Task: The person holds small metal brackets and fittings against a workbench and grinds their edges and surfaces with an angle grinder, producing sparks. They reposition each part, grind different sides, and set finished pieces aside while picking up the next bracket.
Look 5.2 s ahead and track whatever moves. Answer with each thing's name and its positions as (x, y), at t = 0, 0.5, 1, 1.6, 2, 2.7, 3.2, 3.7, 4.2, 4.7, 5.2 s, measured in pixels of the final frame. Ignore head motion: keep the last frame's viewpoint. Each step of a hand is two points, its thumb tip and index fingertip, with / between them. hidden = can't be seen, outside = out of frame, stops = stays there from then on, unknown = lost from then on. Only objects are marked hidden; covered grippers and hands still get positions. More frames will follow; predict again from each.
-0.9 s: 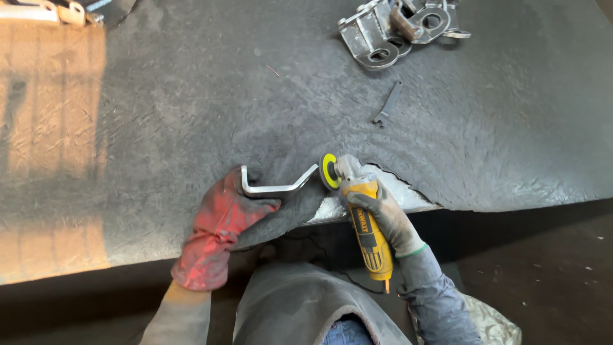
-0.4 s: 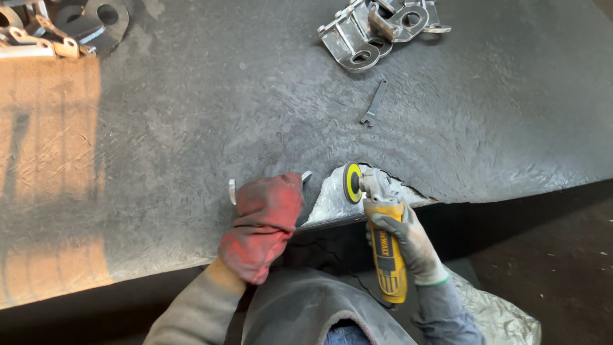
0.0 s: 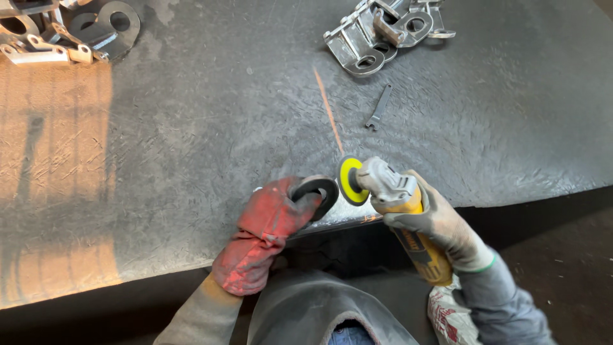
bent steel bracket with round hole: (299, 199) (291, 195) (276, 182) (275, 175) (276, 175) (274, 175) (278, 173) (238, 153) stops
yellow angle grinder: (402, 213) (382, 206) (343, 229) (342, 200) (340, 211) (354, 208) (378, 186) (380, 184) (380, 185) (393, 164) (347, 159)
left hand: (317, 199)/(310, 189) (300, 191)/(296, 184) (276, 168)/(273, 164) (273, 167)/(265, 161) (269, 169)/(258, 163) (254, 168)/(243, 162) (262, 162)/(248, 156) (325, 202)/(305, 176) (345, 193)/(325, 168) (414, 144)/(368, 128) (351, 164)/(361, 156)
right hand: (386, 221)/(385, 189) (369, 216)/(359, 181) (334, 236)/(329, 208) (330, 185)/(327, 177) (326, 205)/(324, 189) (347, 198)/(345, 188) (396, 163)/(364, 164) (402, 166)/(370, 165) (404, 165)/(371, 161) (410, 159)/(386, 143) (334, 165)/(341, 143)

